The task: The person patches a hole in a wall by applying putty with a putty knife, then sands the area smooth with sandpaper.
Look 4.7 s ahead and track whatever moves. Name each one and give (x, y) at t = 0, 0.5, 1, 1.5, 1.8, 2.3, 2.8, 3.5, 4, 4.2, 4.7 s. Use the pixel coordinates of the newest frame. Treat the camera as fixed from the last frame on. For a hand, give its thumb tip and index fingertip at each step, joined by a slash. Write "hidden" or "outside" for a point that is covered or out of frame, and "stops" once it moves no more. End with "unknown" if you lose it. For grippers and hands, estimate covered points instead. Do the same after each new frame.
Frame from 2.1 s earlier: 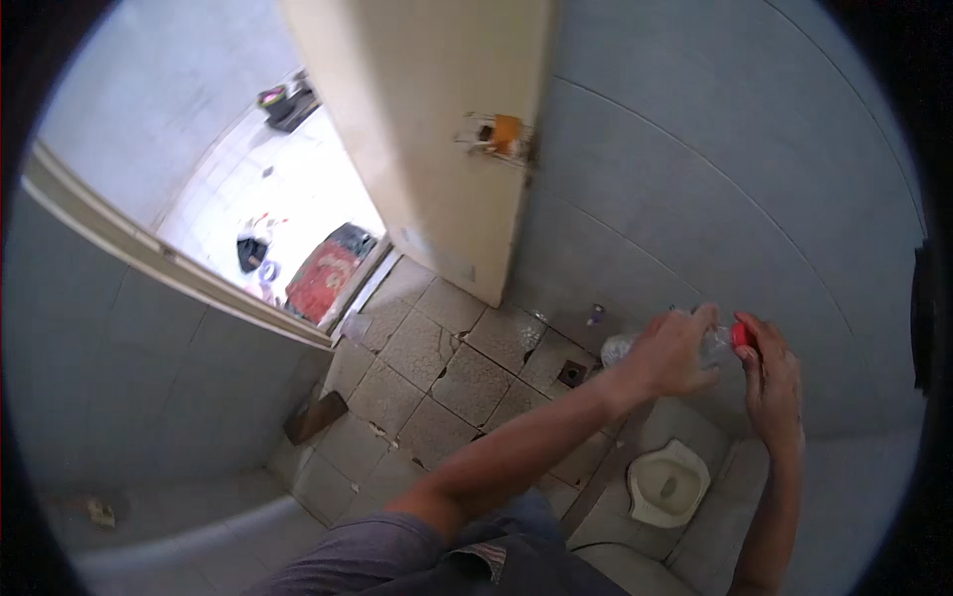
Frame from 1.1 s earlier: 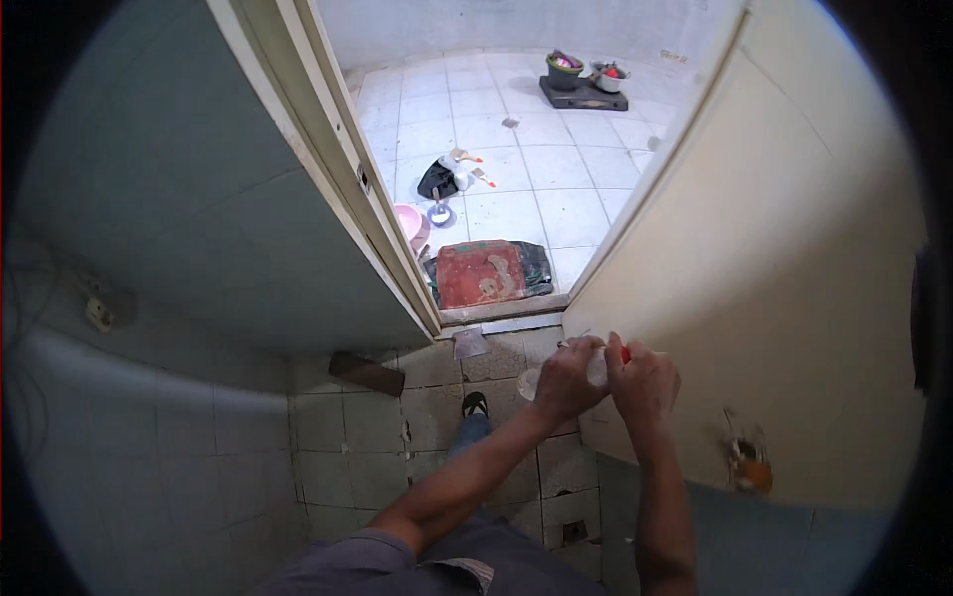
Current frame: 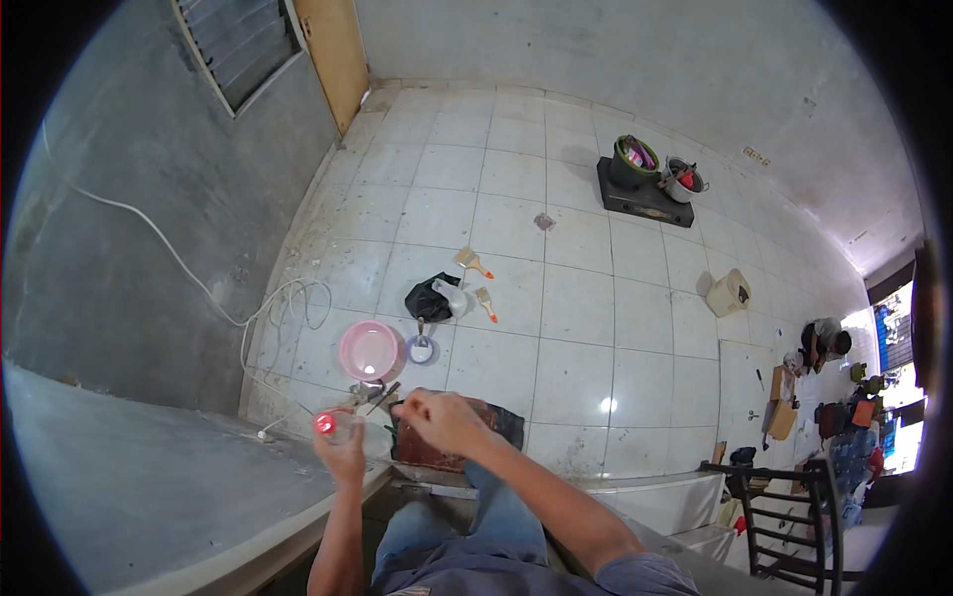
clear plastic bottle with red cap: (340, 423) (273, 398) (256, 403) (300, 399) (319, 393) (327, 385) (327, 393) (329, 386) (324, 388) (327, 383) (307, 410)
left hand: (361, 425)/(343, 415) (277, 381)/(265, 385) (243, 390)/(237, 399) (286, 392)/(284, 403) (313, 383)/(307, 392) (320, 375)/(314, 386) (319, 387)/(314, 397) (320, 379)/(314, 388) (310, 383)/(306, 390) (313, 379)/(310, 383) (303, 413)/(296, 418)
right hand: (401, 417)/(413, 412) (618, 390)/(622, 390) (600, 381)/(604, 376) (578, 309)/(579, 312) (590, 334)/(592, 338) (568, 348)/(575, 350) (548, 351)/(552, 353) (472, 338)/(472, 337) (435, 347)/(437, 342) stops

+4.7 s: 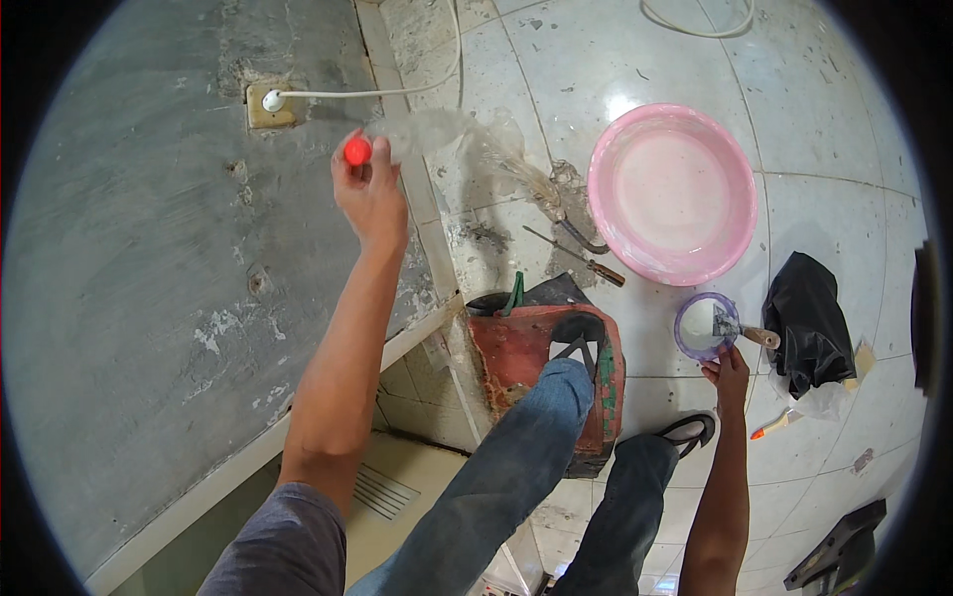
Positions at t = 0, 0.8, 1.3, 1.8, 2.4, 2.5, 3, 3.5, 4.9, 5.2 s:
clear plastic bottle with red cap: (408, 137) (424, 209) (418, 205) stops
small purple bowl of putty: (706, 326) (708, 326) (710, 326) (707, 329) (586, 295) (535, 261) (426, 201) (457, 206) (445, 210) (440, 215)
putty knife with wooden handle: (744, 331) (747, 331) (747, 330) (746, 330) (695, 266) (663, 216) (498, 158) (487, 149) (505, 190) (505, 187)
left hand: (382, 143)/(363, 134) (395, 211)/(401, 221) (391, 201)/(411, 229) (449, 263)/(458, 285) (541, 286)/(564, 256) (491, 251)/(518, 223) (391, 206)/(430, 184) (411, 202)/(450, 173) (398, 216)/(443, 178) (393, 220)/(434, 181)
right hand: (721, 347)/(717, 342) (727, 344)/(724, 340) (730, 343)/(733, 335) (724, 347)/(729, 334) (667, 315)/(672, 283) (644, 272)/(648, 228) (449, 173)/(455, 152) (451, 177)/(459, 166) (482, 231)/(447, 223) (474, 225)/(450, 221)

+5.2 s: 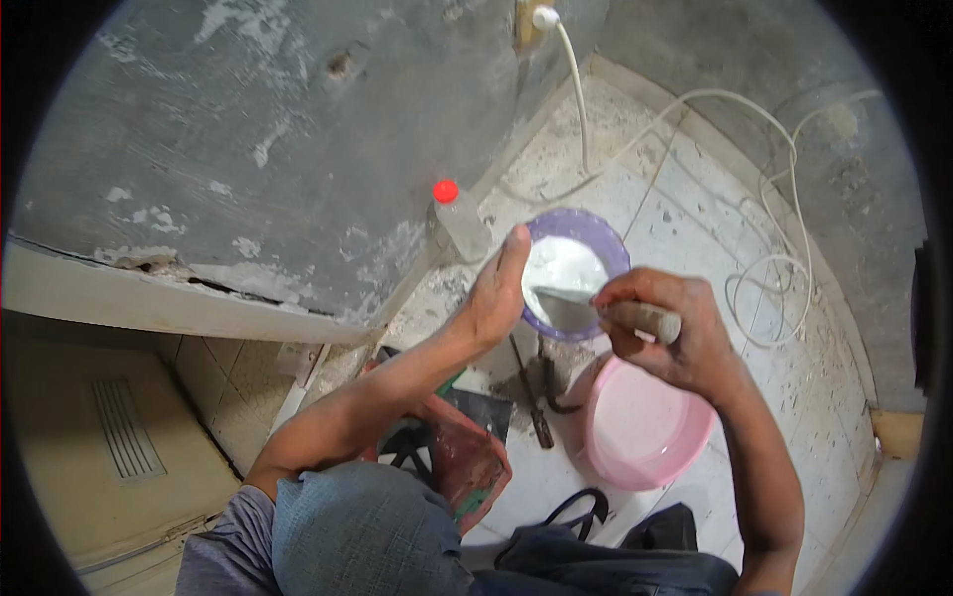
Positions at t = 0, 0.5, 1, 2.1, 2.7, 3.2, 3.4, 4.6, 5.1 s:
small purple bowl of putty: (569, 274) (569, 320) (606, 326) (438, 349) (469, 323) stops
putty knife with wooden handle: (602, 307) (593, 289) (596, 254) (544, 308) (544, 308) (544, 308) (543, 305) (535, 311) (553, 300)
wide pink plastic scraper: hidden hidden hidden (297, 353) (297, 353) (297, 353) (297, 353) (306, 356) (273, 406)
pink plastic basin: (648, 422) (648, 422) (648, 422) (641, 413) (677, 404) stops
left hand: (522, 224)/(561, 237) (515, 256)/(541, 270) (509, 250)/(539, 257) (457, 314)/(463, 316) (480, 297)/(481, 296) (300, 370)/(297, 369) (328, 380)/(327, 383) (288, 356)/(288, 361) (233, 403)/(232, 396)
right hand: (621, 325)/(612, 300) (604, 288)/(597, 287) (623, 272)/(622, 276) (582, 442)/(585, 423) (617, 402)/(626, 393) (569, 326)/(579, 324) (565, 294)/(570, 286) (532, 302)/(533, 302) (566, 289)/(561, 297)

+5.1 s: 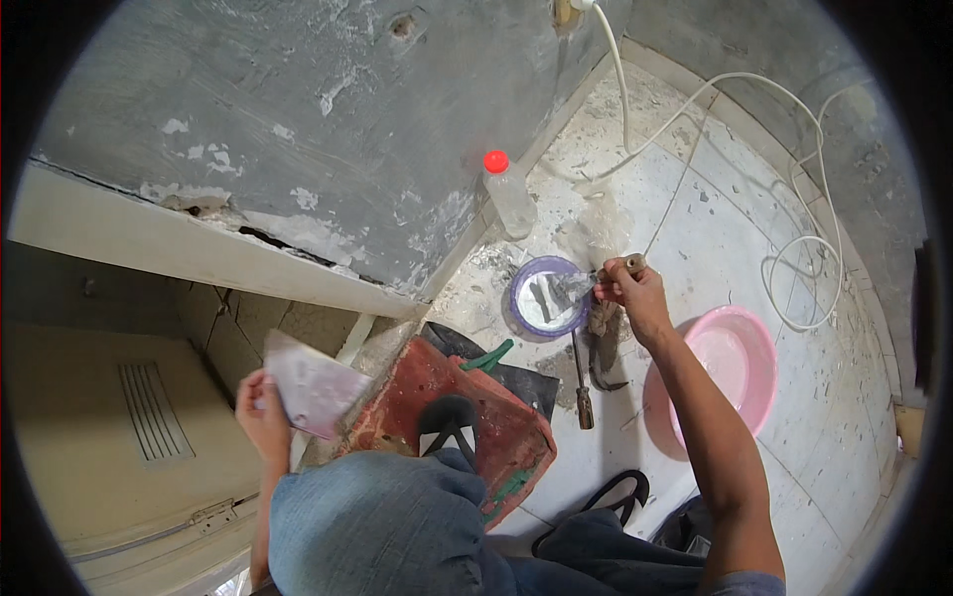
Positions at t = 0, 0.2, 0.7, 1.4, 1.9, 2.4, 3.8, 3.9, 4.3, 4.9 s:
putty knife with wooden handle: (597, 277) (610, 277) (640, 269) (596, 319) (612, 321) (618, 298) (603, 313) (606, 307) (567, 180) (420, 95)
wide pink plastic scraper: (311, 384) (428, 381) (527, 319) (515, 316) (509, 317) (501, 297) (499, 283) (491, 297) (495, 326) (472, 383)
left hand: (270, 381)/(268, 373) (381, 367)/(381, 359) (496, 288)/(500, 282) (486, 268)/(513, 274) (488, 266)/(505, 273) (464, 269)/(472, 271) (491, 315)/(496, 292) (484, 314)/(487, 294) (470, 306)/(476, 301) (465, 312)/(474, 310)
right hand: (612, 263)/(607, 272) (624, 263)/(617, 268) (668, 283)/(662, 269) (618, 351)/(603, 312) (626, 343)/(610, 312) (635, 312)/(616, 300) (626, 309)/(604, 309) (630, 304)/(606, 302) (601, 190)/(568, 172) (360, 144)/(423, 95)

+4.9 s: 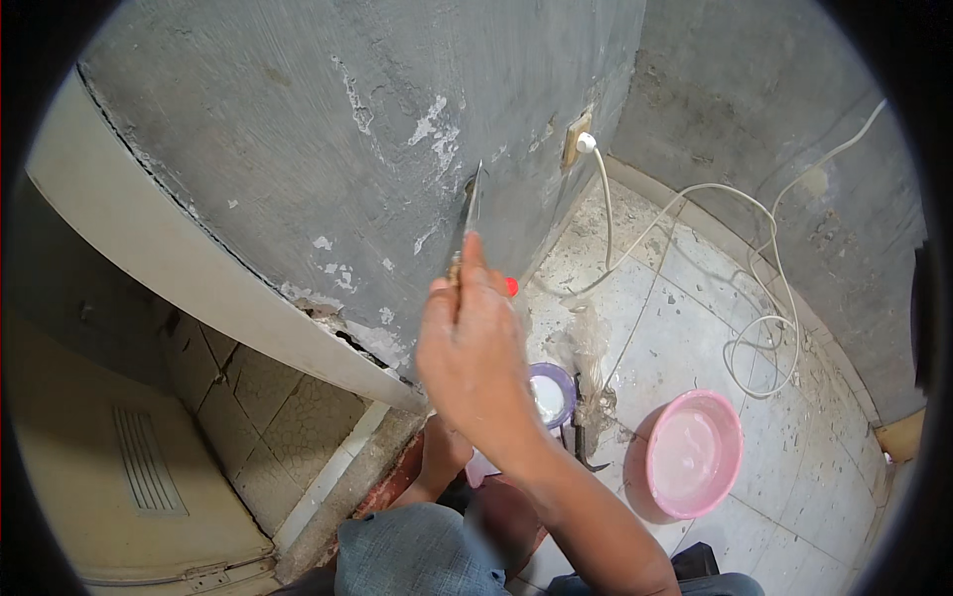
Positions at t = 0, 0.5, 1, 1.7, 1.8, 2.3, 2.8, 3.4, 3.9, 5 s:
putty knife with wooden handle: (466, 234) (447, 291) (456, 304) (521, 272) (512, 259) (561, 317) (581, 366) (604, 368) (599, 405) (583, 331)
wide pink plastic scraper: (479, 468) (510, 439) (504, 435) (495, 430) (499, 425) (496, 404) (517, 387) (509, 378) (519, 388) (483, 405)
left hand: (474, 409)/(479, 407) (474, 411)/(485, 414) (470, 410)/(481, 411) (465, 408)/(473, 406) (466, 407)/(473, 403) (458, 390)/(474, 378) (483, 359)/(506, 353) (474, 356)/(490, 347) (512, 399)/(520, 381) (473, 413)/(472, 397)
right hand: (449, 286)/(484, 248) (432, 367)/(464, 299) (460, 362)/(465, 304) (524, 320)/(521, 280) (521, 299)/(521, 261) (590, 333)/(566, 306) (617, 386)/(592, 361) (639, 387)/(620, 373) (615, 408)/(597, 408) (609, 339)/(581, 321)

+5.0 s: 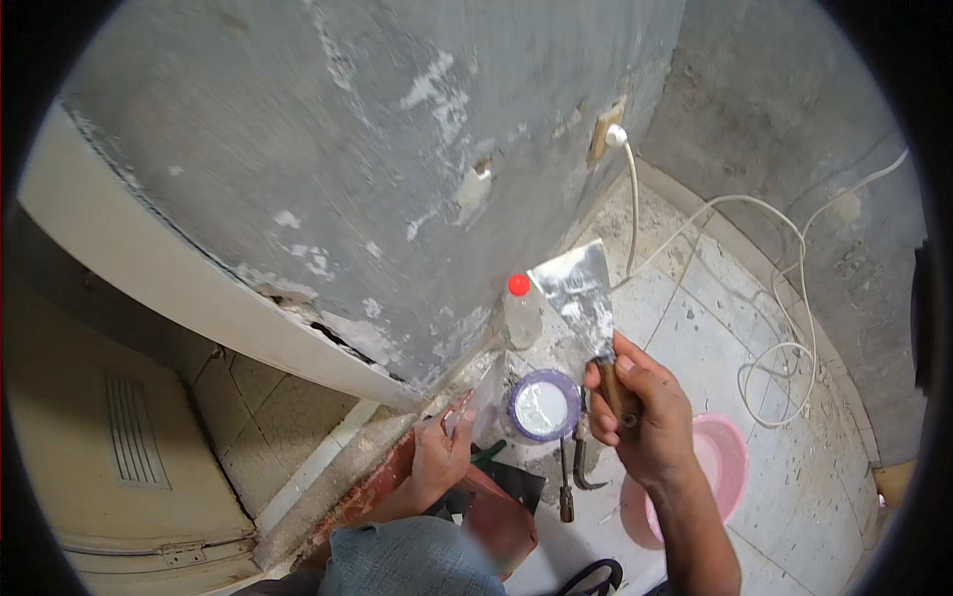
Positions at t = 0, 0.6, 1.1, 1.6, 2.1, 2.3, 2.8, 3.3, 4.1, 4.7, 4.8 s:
clear plastic bottle with red cap: (521, 313) (521, 313) (521, 313) (521, 313) (521, 313) (521, 313) (521, 313) (568, 296) (656, 161) (659, 174) (667, 180)
putty knife with wooden handle: (599, 347) (449, 216) (516, 239) (548, 250) (572, 343) (610, 378) (592, 405) stops
wide pink plastic scraper: (479, 410) (485, 423) (490, 433) (482, 430) (482, 430) (476, 433) (477, 433) (469, 436) (487, 435) stops
left hand: (468, 418)/(469, 401) (455, 414)/(458, 420) (459, 411)/(462, 410) (459, 411)/(460, 411) (458, 413)/(458, 409) (452, 413)/(453, 409) (451, 416)/(452, 409) (447, 415)/(453, 410) (461, 418)/(464, 408) stops
right hand: (626, 357)/(596, 332) (418, 283)/(460, 224) (505, 305)/(523, 238) (550, 286)/(554, 247) (585, 354)/(570, 334) (624, 376)/(612, 378) (582, 383)/(598, 367) (533, 301)/(561, 277) (636, 169)/(651, 140) (641, 171)/(658, 153) (643, 175)/(658, 151)

